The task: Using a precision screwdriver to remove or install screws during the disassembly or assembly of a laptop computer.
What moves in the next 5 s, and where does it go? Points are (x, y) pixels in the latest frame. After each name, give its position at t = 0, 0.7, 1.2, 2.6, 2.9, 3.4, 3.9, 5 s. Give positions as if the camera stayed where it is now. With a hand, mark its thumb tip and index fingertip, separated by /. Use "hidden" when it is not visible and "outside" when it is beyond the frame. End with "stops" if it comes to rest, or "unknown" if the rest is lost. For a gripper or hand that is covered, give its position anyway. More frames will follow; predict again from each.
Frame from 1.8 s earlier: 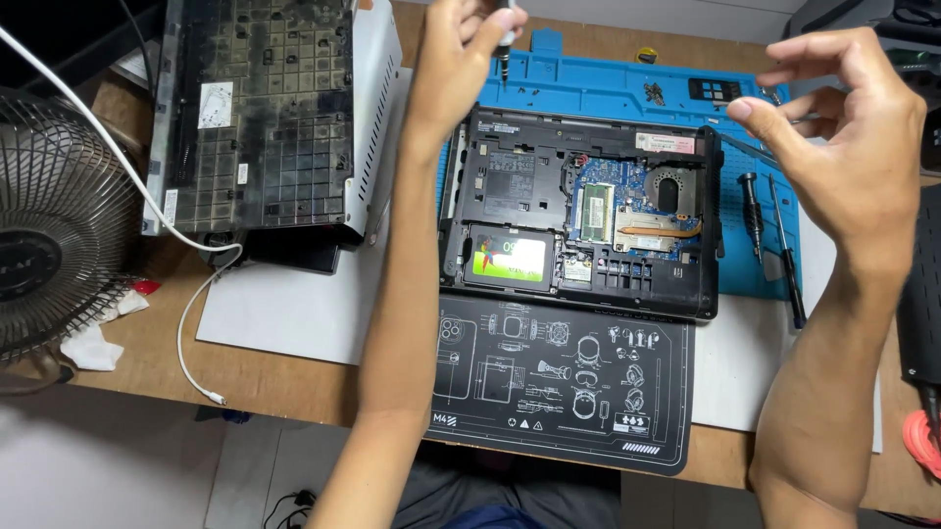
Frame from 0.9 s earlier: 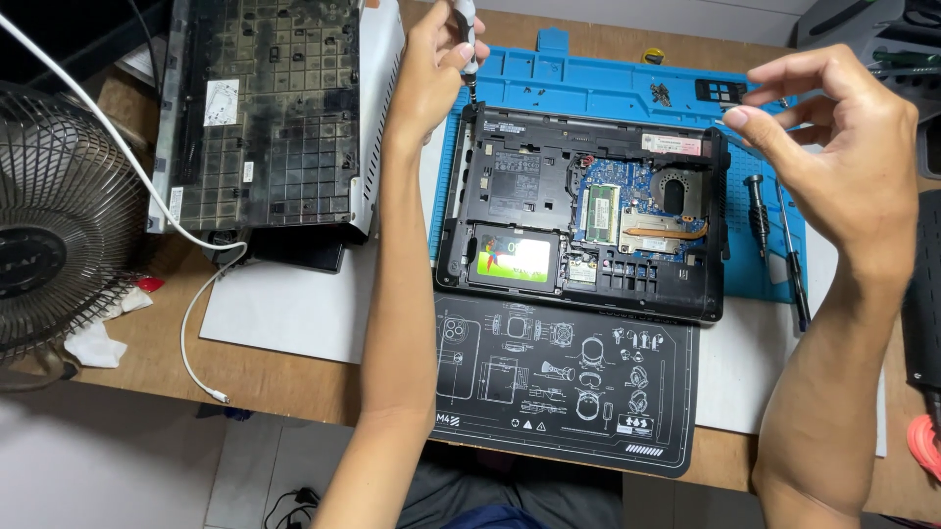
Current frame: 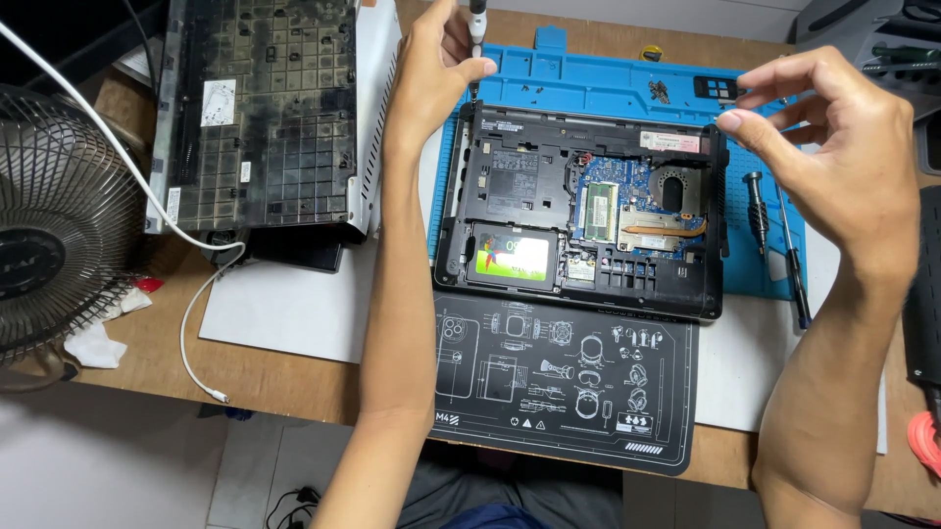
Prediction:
grey and black precision screwdriver: (478, 29) (476, 32) (487, 39) (688, 183) (683, 192) (663, 185) (508, 235) (446, 260)
left hand: (496, 64)/(481, 34) (495, 61)/(475, 26) (484, 69)/(502, 53) (671, 227)/(656, 199) (668, 233)/(654, 202) (625, 167)/(634, 163) (525, 78)/(539, 73) (519, 86)/(532, 90)
right hand: (722, 115)/(748, 89) (718, 121)/(746, 88) (716, 123)/(744, 89) (683, 210)/(693, 174) (677, 222)/(685, 184) (650, 214)/(661, 175) (510, 251)/(509, 213) (445, 282)/(456, 255)

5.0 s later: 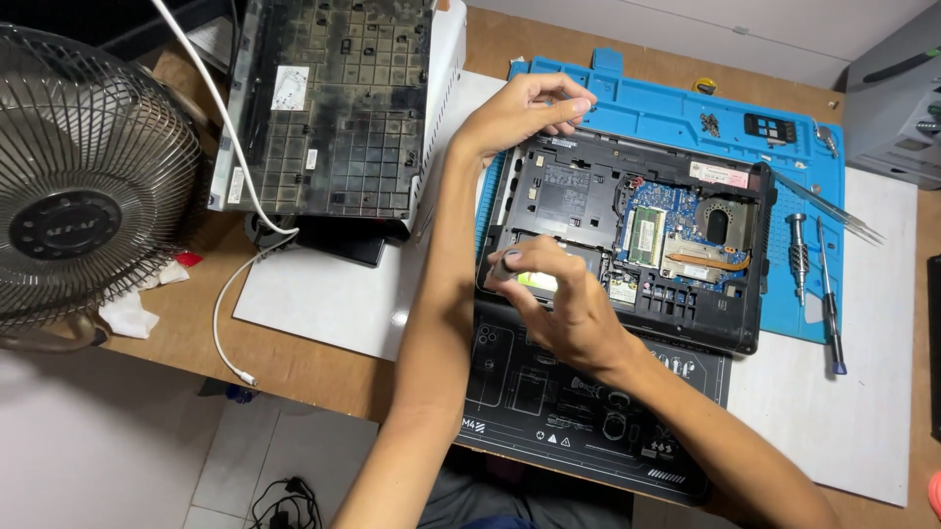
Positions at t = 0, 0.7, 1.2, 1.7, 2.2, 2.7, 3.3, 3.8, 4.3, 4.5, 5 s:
left hand: (587, 104)/(596, 109) (583, 105)/(592, 110) (561, 80)/(565, 84) (552, 82)/(563, 83) (551, 81)/(562, 83) (549, 79)/(560, 82) stops
right hand: (496, 288)/(520, 264) (494, 285)/(512, 263) (498, 281)/(509, 246) (488, 292)/(506, 252) (493, 283)/(509, 251) (493, 287)/(508, 267) (495, 287)/(510, 262) (498, 289)/(508, 267) (489, 291)/(503, 267) (485, 294)/(503, 259) (501, 282)/(507, 256)

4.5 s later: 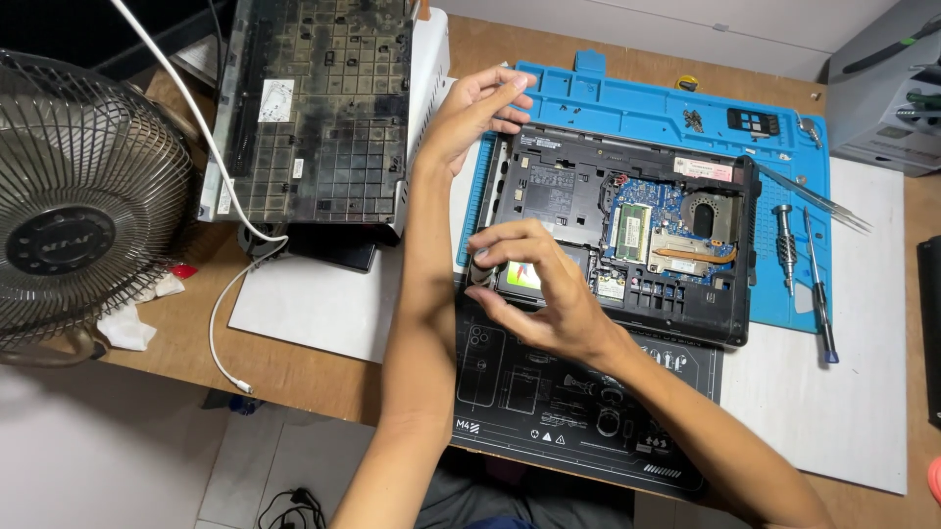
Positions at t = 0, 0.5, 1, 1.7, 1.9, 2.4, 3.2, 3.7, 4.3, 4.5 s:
right hand: (471, 294)/(485, 259) (486, 282)/(489, 256) (472, 293)/(487, 270) (491, 284)/(490, 259) (478, 289)/(490, 265) (474, 288)/(486, 266) (489, 282)/(495, 257) (491, 283)/(493, 259) (481, 280)/(494, 252) (489, 277)/(497, 246)

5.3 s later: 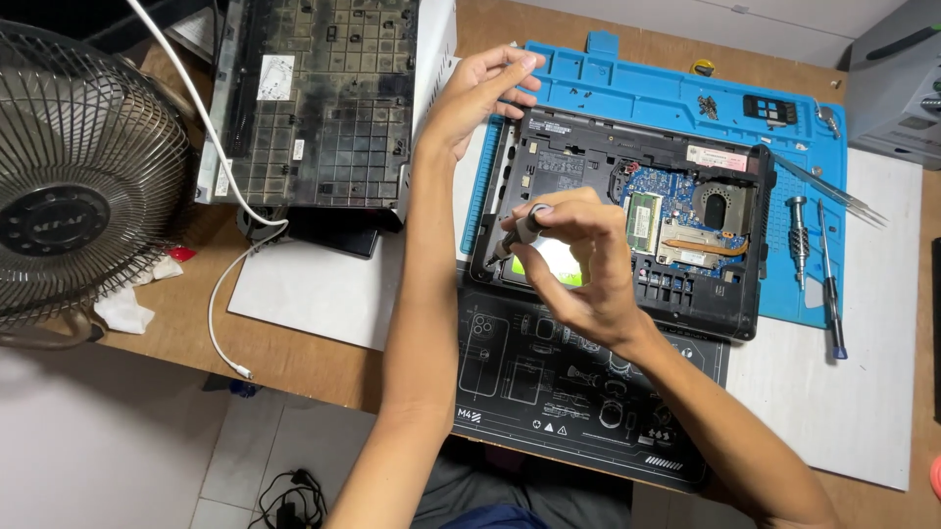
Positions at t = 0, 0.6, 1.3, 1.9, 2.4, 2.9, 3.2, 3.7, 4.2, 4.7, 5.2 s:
grey and black precision screwdriver: (525, 229) (533, 220) (608, 45) outside (575, 1) (564, 21) (555, 33) (545, 45) stops
left hand: (530, 60)/(546, 66) (531, 61)/(546, 65) (514, 58)/(535, 64) (521, 60)/(537, 67) (523, 65)/(538, 76) (519, 64)/(539, 71) (519, 63)/(537, 73) (517, 62)/(536, 73) (524, 62)/(540, 73) (523, 63)/(539, 73) (532, 37)/(551, 55)
right hand: (521, 250)/(550, 219) (528, 241)/(562, 208) (620, 33)/outside outside outside outside outside (545, 10)/outside (546, 9)/outside (558, 6)/outside (550, 3)/(575, 1)

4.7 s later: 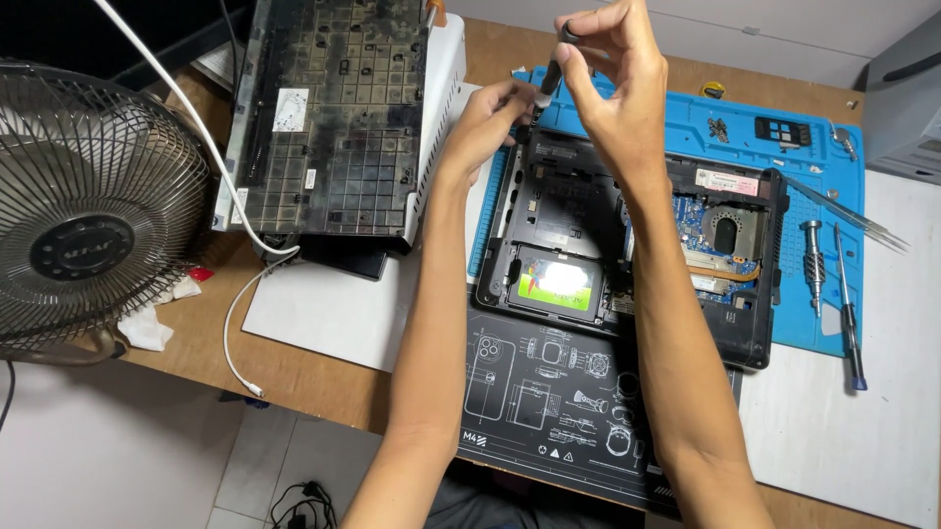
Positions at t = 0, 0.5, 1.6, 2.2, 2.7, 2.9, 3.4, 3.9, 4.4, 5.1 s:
left hand: (531, 92)/(547, 101) (538, 71)/(558, 87) (560, 97)/(543, 89) (560, 98)/(549, 90) (564, 101)/(539, 87) (560, 93)/(547, 90) (564, 103)/(537, 89) (565, 105)/(545, 88) (556, 100)/(539, 95) (555, 97)/(540, 92)
right hand: (562, 45)/(575, 33) (555, 42)/(580, 38) (548, 50)/(567, 36) (550, 50)/(569, 38) (548, 50)/(568, 42) stops

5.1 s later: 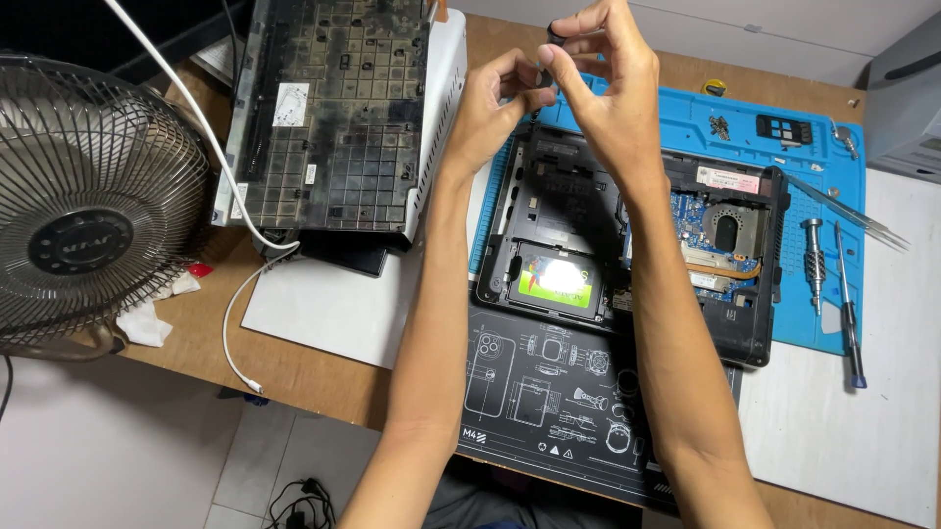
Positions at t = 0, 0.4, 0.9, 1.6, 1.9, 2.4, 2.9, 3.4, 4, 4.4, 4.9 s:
grey and black precision screwdriver: (544, 75) (548, 74) (547, 74) (551, 73) (550, 73) (555, 69) (556, 70) (557, 70) (558, 70) (576, 68) (733, 192)
left hand: (557, 93)/(542, 88) (560, 94)/(538, 89) (556, 92)/(538, 88) (562, 90)/(566, 78) (558, 89)/(570, 74) (562, 86)/(574, 63) (568, 88)/(578, 69) (567, 88)/(577, 68) (567, 87)/(579, 65) (583, 90)/(591, 82) (717, 240)/(743, 224)
right hand: (546, 49)/(563, 35) (552, 43)/(568, 33) (550, 46)/(564, 30) (555, 44)/(569, 31) (557, 44)/(566, 30) (564, 40)/(573, 23) (569, 40)/(577, 25) (566, 42)/(577, 25) (568, 41)/(578, 24) (585, 38)/(596, 21) (746, 179)/(752, 148)

